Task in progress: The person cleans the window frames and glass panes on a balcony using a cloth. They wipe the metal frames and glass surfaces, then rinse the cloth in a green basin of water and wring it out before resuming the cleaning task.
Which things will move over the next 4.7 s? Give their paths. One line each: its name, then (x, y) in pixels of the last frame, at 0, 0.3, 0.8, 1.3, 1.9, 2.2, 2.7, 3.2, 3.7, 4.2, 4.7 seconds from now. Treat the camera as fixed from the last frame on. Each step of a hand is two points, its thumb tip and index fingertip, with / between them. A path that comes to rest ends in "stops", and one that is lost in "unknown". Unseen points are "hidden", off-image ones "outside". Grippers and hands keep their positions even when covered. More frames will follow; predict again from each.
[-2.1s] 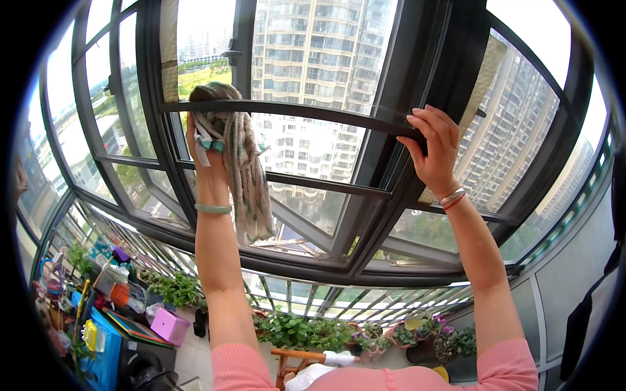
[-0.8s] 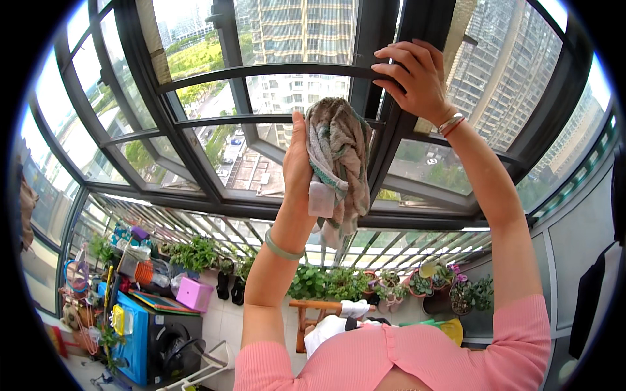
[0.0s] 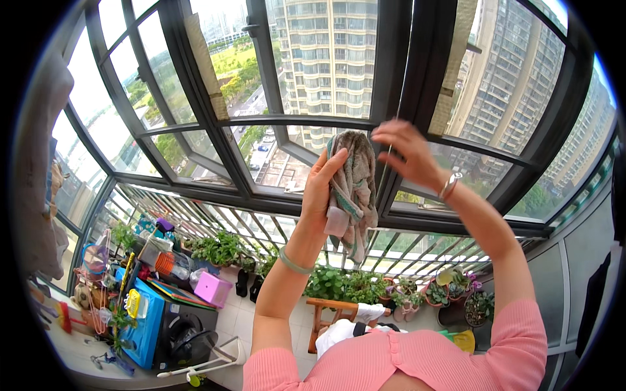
grey cloth with green stripes: (352, 188) (354, 177) (337, 126) (355, 86) (359, 36) (366, 8) (372, 12) (368, 9) (353, 20) outside outside
left hand: (341, 152)/(348, 144) (341, 141)/(341, 118) (392, 177)/(383, 156) (402, 96)/(393, 67) (399, 39)/(396, 13) (418, 10)/outside (422, 19)/outside outside outside outside outside
right hand: (382, 159)/(377, 140) (392, 153)/(391, 159) (342, 147)/(344, 134) (407, 91)/(412, 58) (398, 96)/(405, 62) (397, 112)/(401, 81) (395, 112)/(400, 82) (396, 113)/(400, 82) (420, 22)/(423, 5) outside outside

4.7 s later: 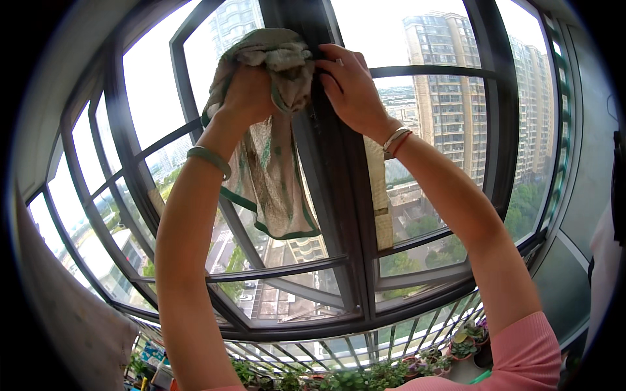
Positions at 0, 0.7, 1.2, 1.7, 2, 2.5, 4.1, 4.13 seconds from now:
grey cloth with green stripes: (271, 117) (263, 102) (258, 113) (250, 122) (267, 113) (270, 120) (271, 70) (263, 67)
left hand: (285, 82)/(288, 64) (267, 64)/(263, 62) (261, 82)/(263, 68) (244, 95)/(252, 77) (270, 84)/(275, 77) (275, 99)/(275, 84) (280, 31)/(281, 12) (274, 19)/(275, 5)
right hand: (323, 78)/(319, 63) (326, 69)/(326, 57) (318, 67)/(323, 59) (321, 66)/(327, 59) (324, 67)/(330, 60) (327, 67)/(327, 57) (319, 91)/(316, 78) (317, 91)/(315, 78)

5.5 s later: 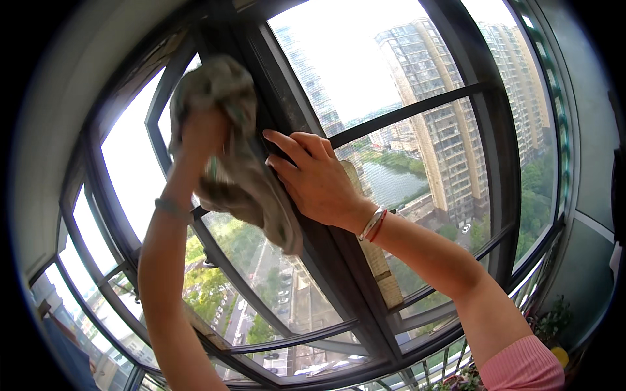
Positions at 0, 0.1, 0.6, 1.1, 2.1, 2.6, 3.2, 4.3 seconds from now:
grey cloth with green stripes: (227, 147) (207, 116) (237, 183) (205, 130) (187, 218) (166, 134) (208, 125) (172, 134)
left hand: (224, 109)/(221, 93) (208, 68)/(209, 62) (230, 168)/(234, 145) (198, 69)/(201, 60) (186, 192)/(183, 170) (146, 118)/(145, 115) (195, 73)/(190, 63) (152, 122)/(152, 120)
right hand: (287, 177)/(279, 160) (279, 183)/(271, 165) (290, 176)/(275, 151) (276, 184)/(268, 152) (272, 192)/(268, 168) (280, 186)/(274, 167) (283, 184)/(275, 164) (281, 189)/(274, 167)

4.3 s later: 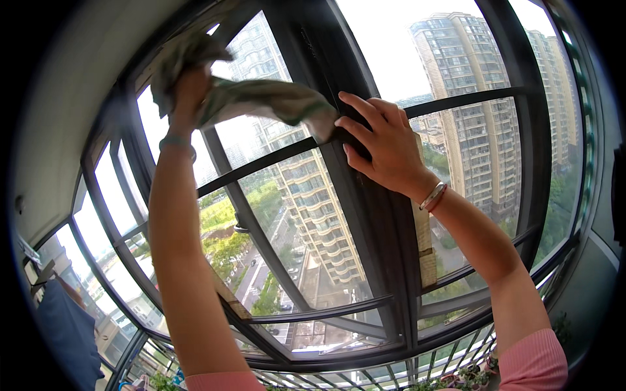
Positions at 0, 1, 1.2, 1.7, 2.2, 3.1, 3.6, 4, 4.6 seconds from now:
grey cloth with green stripes: (225, 88) (171, 191) (169, 173) (282, 139) (219, 171) (380, 257) (460, 165) (418, 65) (423, 87)
left hand: (206, 74)/(204, 73) (172, 144)/(173, 141) (182, 146)/(175, 136) (260, 127)/(257, 115) (215, 169)/(228, 151) (375, 189)/(385, 184) (460, 195)/(461, 164) (406, 156)/(419, 132) (397, 149)/(399, 121)
right hand: (350, 147)/(347, 125) (350, 144)/(346, 125) (353, 143)/(347, 123) (358, 139)/(351, 120) (350, 142)/(344, 123) (407, 285)/(401, 251) (458, 162)/(468, 126) (395, 46)/(403, 30) (417, 68)/(406, 60)

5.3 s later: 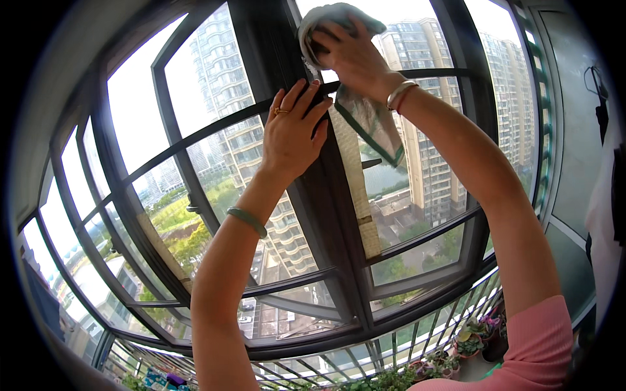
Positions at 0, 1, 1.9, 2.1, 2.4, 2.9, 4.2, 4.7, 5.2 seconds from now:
grey cloth with green stripes: (350, 68) (346, 91) (340, 89) (345, 82) (350, 83) (338, 74) (355, 91) (379, 84) (353, 95)
left hand: (324, 122)/(330, 101) (317, 124)/(320, 105) (308, 124)/(315, 105) (305, 115)/(310, 96) (298, 119)/(307, 102) (301, 116)/(301, 104) (302, 117)/(303, 102) (306, 117)/(305, 97) (317, 112)/(310, 89)
right hand: (331, 64)/(324, 60) (320, 71)/(309, 49) (317, 72)/(312, 65) (318, 69)/(307, 65) (341, 67)/(328, 60) (330, 74)/(319, 67) (346, 78)/(333, 80) (358, 66)/(347, 62) (342, 83)/(333, 65)

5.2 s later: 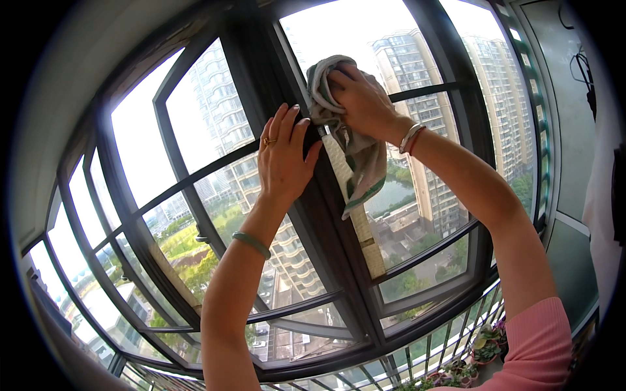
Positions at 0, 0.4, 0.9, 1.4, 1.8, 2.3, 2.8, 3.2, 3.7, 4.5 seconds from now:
grey cloth with green stripes: (347, 122) (322, 78) (368, 42) (454, 75) (375, 77) (471, 126) (404, 159) (446, 137) (472, 132) (454, 167)
left hand: (315, 143)/(306, 121) (322, 141)/(312, 119) (375, 141)/(367, 101) (395, 127)/(381, 91) (389, 134)/(376, 98) (393, 133)/(380, 95) (382, 125)/(375, 94) (383, 122)/(379, 94) (388, 123)/(382, 92) (429, 234)/(410, 212)
right hand: (336, 111)/(326, 95) (302, 67)/(288, 58) (358, 20)/(356, 13) (441, 61)/(441, 56) (380, 51)/(378, 43) (474, 104)/(473, 95) (405, 144)/(406, 147) (443, 119)/(442, 116) (471, 108)/(468, 108) (450, 154)/(449, 150)

